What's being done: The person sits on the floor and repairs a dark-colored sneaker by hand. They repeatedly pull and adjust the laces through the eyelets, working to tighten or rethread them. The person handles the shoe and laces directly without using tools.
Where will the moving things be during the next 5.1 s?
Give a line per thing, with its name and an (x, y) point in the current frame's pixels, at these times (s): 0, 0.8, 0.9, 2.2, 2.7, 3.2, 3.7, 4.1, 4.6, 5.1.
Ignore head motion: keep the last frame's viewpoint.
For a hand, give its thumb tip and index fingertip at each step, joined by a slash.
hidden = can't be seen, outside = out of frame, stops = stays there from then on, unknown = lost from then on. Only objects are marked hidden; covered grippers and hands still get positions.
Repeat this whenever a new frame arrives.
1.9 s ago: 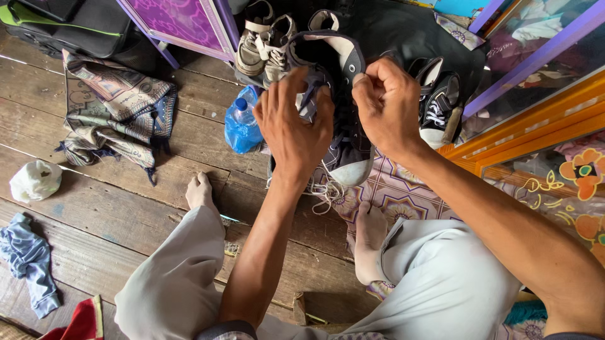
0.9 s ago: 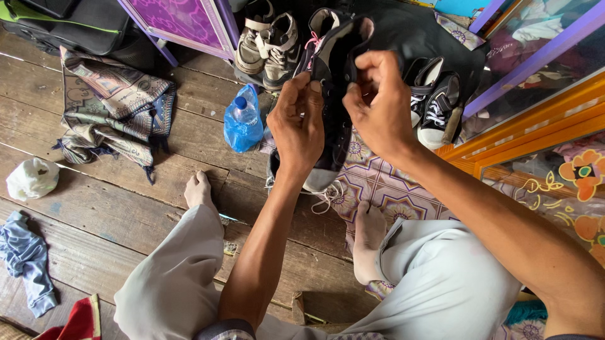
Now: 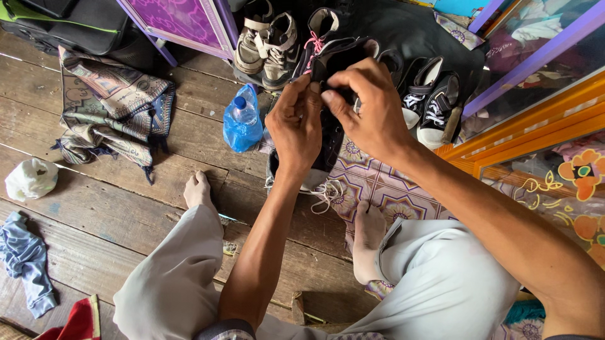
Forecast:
dark sneaker with white toe cap: (331, 111) (331, 110) (332, 111) (334, 99) (331, 101) (330, 102) (330, 103) (334, 105) (333, 104) (327, 102)
left hand: (316, 89)/(312, 78) (313, 87)/(309, 77) (313, 88)/(309, 78) (330, 88)/(324, 72) (309, 91)/(307, 64) (303, 90)/(309, 82) (315, 83)/(310, 78) (326, 89)/(323, 80) (321, 88)/(316, 79) (286, 79)/(303, 88)
right hand: (327, 95)/(335, 85) (358, 83)/(352, 81) (355, 89)/(348, 64) (343, 76)/(348, 91) (343, 74)/(346, 86) (345, 71)/(348, 88) (343, 74)/(347, 90) (342, 76)/(346, 89) (343, 74)/(348, 90) (351, 71)/(358, 86)

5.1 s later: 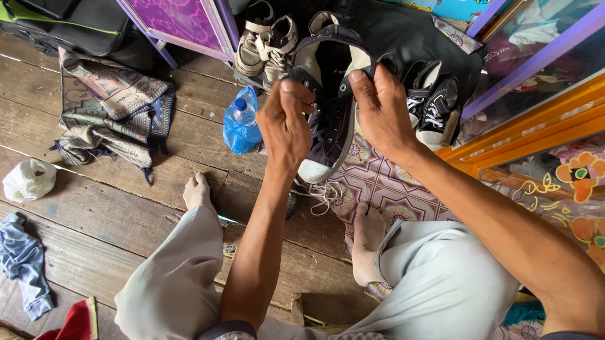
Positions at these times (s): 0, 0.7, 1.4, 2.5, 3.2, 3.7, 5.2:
left hand: (289, 81)/(306, 90) (313, 86)/(308, 98) stops
right hand: (353, 74)/(360, 89) (355, 70)/(363, 85) (327, 101)/(337, 82) (332, 99)/(336, 88) (340, 94)/(343, 89) (338, 97)/(343, 91) (342, 98)/(343, 96)

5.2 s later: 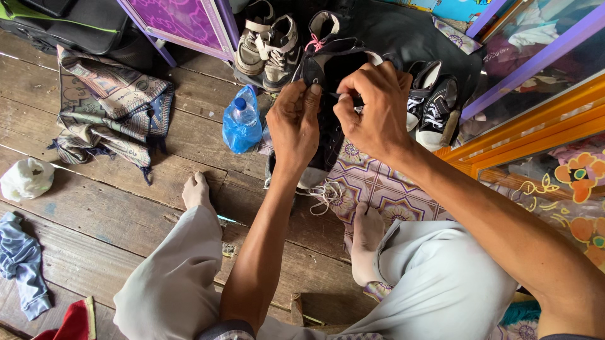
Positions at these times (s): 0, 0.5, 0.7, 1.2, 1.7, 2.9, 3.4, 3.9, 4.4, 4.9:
dark sneaker with white toe cap: (327, 113) (327, 113) (327, 113) (326, 113) (322, 106) (333, 102) stops
left hand: (318, 86)/(313, 93) (316, 87)/(313, 92) (317, 87)/(313, 92) (316, 87)/(312, 93) (301, 81)/(300, 92) (326, 96)/(326, 89) (325, 99)/(326, 84) (326, 99)/(328, 84) (324, 100)/(328, 84) (324, 96)/(324, 89)
right hand: (343, 98)/(344, 96) (342, 97)/(345, 94) (333, 101)/(335, 90) (332, 97)/(333, 95) (345, 74)/(370, 78) (341, 83)/(346, 96) stops

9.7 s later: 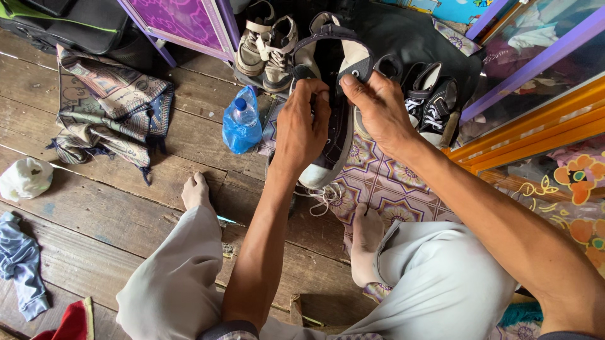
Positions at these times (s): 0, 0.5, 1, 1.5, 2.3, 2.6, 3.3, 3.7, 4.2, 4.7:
left hand: (325, 93)/(323, 87) (324, 94)/(323, 87) (328, 98)/(326, 82) (329, 97)/(329, 88) (330, 99)/(329, 86) (328, 98)/(326, 87) (304, 80)/(298, 104) (307, 79)/(294, 108) (309, 80)/(296, 109) (313, 83)/(301, 112)
right hand: (344, 80)/(341, 91) (345, 77)/(342, 89) (347, 78)/(342, 86) (347, 78)/(344, 89) (347, 77)/(344, 89) (346, 77)/(341, 86) (354, 74)/(345, 78) (353, 74)/(354, 88) (347, 86)/(380, 48) (331, 109)/(340, 104)

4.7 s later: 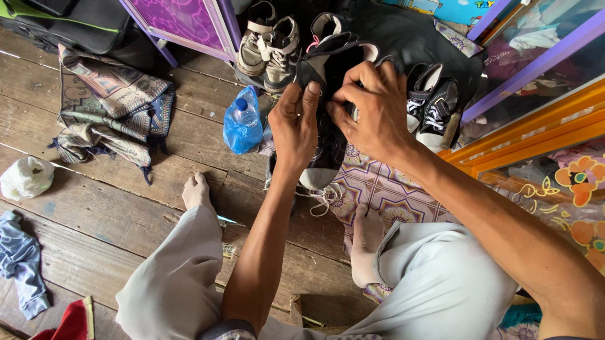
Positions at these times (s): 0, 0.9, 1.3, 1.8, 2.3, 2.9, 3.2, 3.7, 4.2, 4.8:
right hand: (332, 110)/(341, 105) (334, 107)/(340, 102) (336, 107)/(339, 102) (342, 99)/(347, 101) (337, 96)/(342, 97) (333, 107)/(339, 103) (336, 99)/(338, 93) (332, 107)/(341, 103) (336, 102)/(340, 101) (339, 101)/(340, 100)

